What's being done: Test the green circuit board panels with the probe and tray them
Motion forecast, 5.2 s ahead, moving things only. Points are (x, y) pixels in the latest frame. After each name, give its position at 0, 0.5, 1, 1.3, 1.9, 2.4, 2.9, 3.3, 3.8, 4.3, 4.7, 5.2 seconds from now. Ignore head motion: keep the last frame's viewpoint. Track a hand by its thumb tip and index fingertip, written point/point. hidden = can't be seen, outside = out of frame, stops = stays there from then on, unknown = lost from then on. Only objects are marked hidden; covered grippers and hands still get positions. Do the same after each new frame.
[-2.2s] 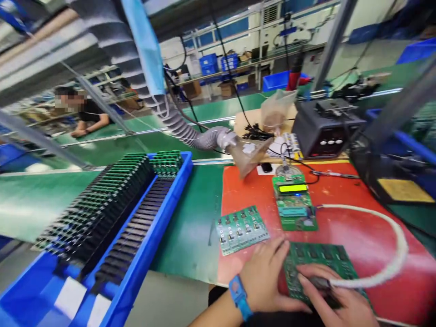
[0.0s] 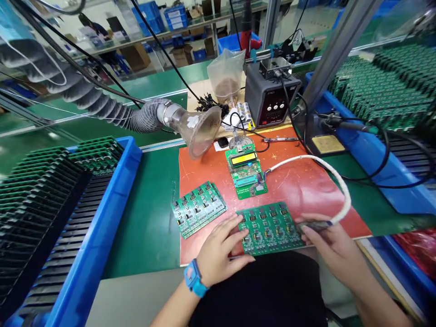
test probe with white-wrapped cable: (316, 225) (314, 229) (316, 230) (317, 228) (316, 228) (315, 227) (315, 227) (316, 226) (318, 226) (305, 230) stops
left hand: (253, 261)/(250, 231) (257, 267)/(247, 232) (258, 269)/(245, 238) (258, 268)/(244, 238) (257, 262)/(257, 233) (258, 265)/(250, 229) (255, 261)/(252, 234) (256, 263)/(243, 241) stops
right hand: (304, 227)/(300, 217) (300, 229)/(298, 225) (301, 229)/(299, 225) (301, 229)/(299, 225) (300, 228)/(299, 226) (299, 228)/(299, 225) (300, 227)/(299, 225) (300, 228)/(300, 225) (302, 227)/(301, 222) (291, 230)/(290, 226) stops

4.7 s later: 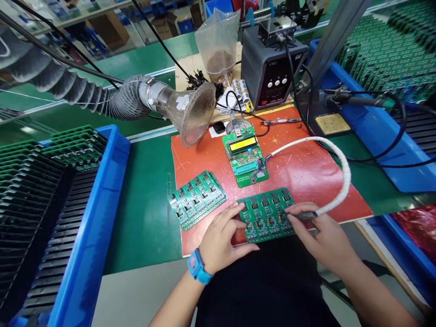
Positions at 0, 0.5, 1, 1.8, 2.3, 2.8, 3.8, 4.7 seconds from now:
test probe with white-wrapped cable: (306, 215) (307, 215) (307, 214) (306, 214) (306, 215) (308, 215) (299, 218) (294, 222)
right hand: (291, 215)/(290, 213) (293, 216)/(290, 213) (293, 216)/(290, 213) (293, 216)/(290, 213) (293, 217)/(291, 214) (293, 217)/(290, 212) (284, 219)/(281, 216) (280, 220)/(278, 219)

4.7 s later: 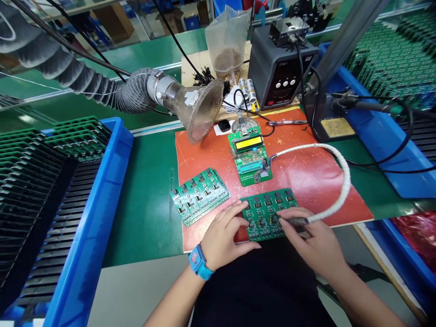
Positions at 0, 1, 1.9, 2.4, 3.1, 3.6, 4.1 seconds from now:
test probe with white-wrapped cable: (297, 222) (299, 220) (299, 220) (298, 219) (300, 218) (289, 222) (284, 225)
left hand: (261, 249)/(248, 226) (270, 240)/(272, 216) (271, 243)/(260, 221) (271, 244)/(257, 220) (271, 247)/(257, 219) (271, 245)/(257, 220) (269, 244)/(257, 219)
right hand: (283, 220)/(281, 218) (285, 220)/(282, 217) (284, 220)/(282, 217) (284, 220)/(282, 217) (286, 220)/(282, 216) (275, 221)/(273, 219) (272, 222)/(269, 220)

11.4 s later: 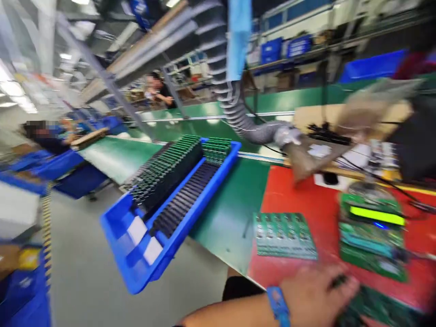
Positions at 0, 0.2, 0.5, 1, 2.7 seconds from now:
green circuit board panel: (381, 311) outside outside (387, 323) (282, 229)
left hand: outside/(363, 283) outside/(359, 283) outside/(364, 284) outside/(342, 264) (324, 309)/(337, 281)

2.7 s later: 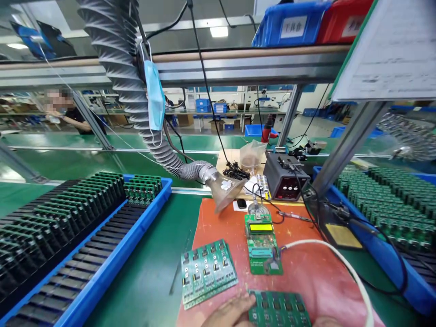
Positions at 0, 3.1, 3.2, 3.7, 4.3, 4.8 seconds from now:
green circuit board panel: (279, 312) hidden hidden hidden outside outside

